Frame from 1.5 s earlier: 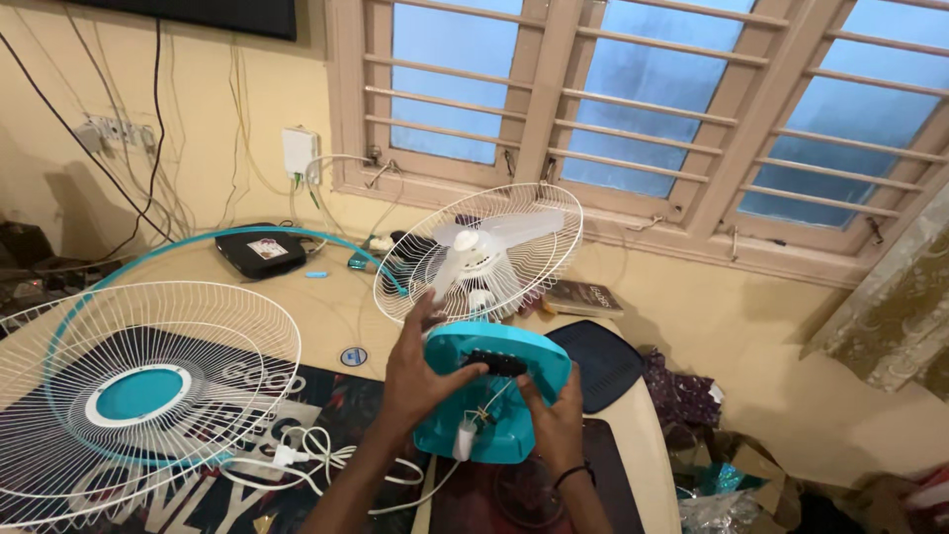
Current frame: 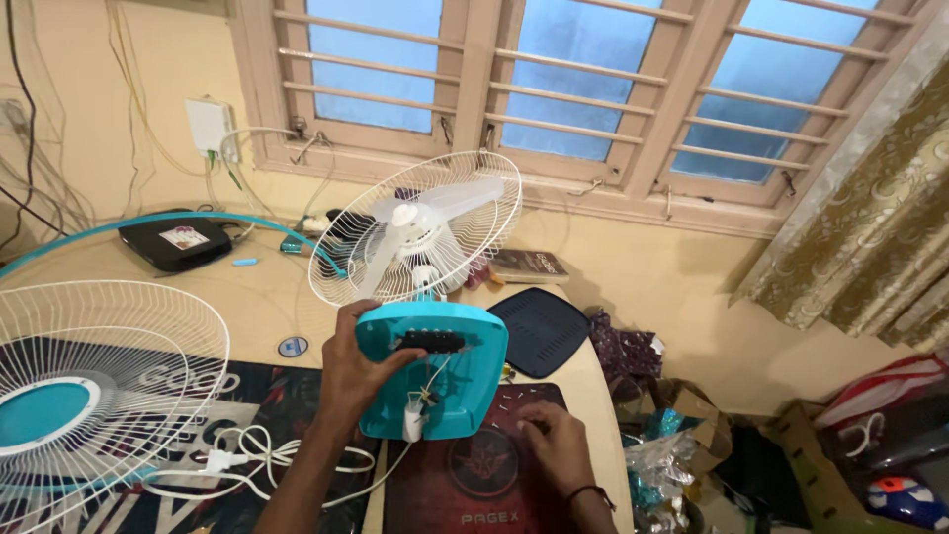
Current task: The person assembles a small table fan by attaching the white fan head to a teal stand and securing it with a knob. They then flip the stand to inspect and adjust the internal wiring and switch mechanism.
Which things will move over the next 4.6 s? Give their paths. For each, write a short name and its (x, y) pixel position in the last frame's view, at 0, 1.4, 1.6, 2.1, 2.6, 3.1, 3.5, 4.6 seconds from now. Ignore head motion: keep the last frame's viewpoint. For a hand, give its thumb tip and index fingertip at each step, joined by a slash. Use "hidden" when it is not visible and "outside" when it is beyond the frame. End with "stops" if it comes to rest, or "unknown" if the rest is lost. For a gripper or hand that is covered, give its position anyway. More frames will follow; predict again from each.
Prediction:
small metal screw: hidden hidden hidden (490, 367) (465, 354) stops
right hand: (521, 422)/(522, 415) (492, 424)/(503, 400) (505, 410)/(503, 403) (492, 367)/(497, 362) (468, 359)/(475, 354) stops

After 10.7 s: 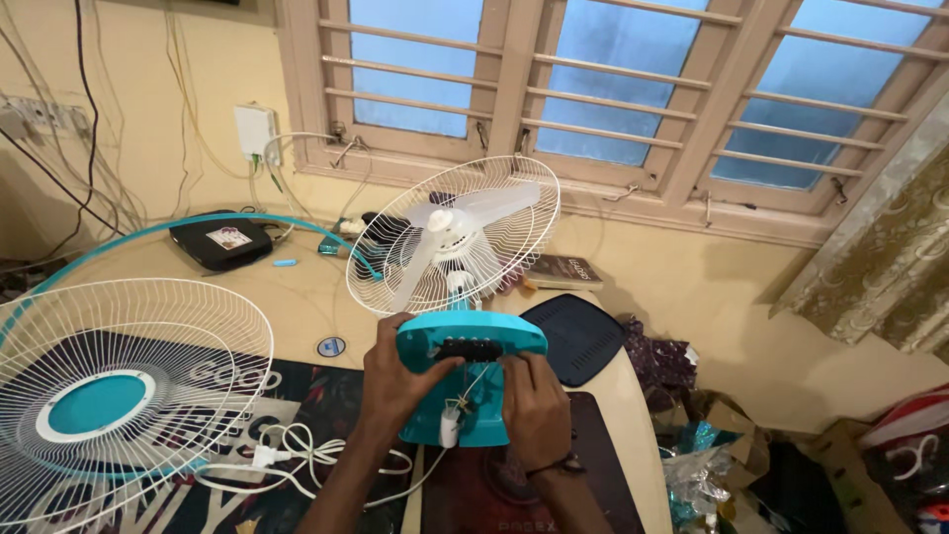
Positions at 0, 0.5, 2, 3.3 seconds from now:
right hand: (504, 365)/(507, 360) (505, 361)/(509, 362) (507, 364)/(512, 362) (580, 454)/(581, 443)

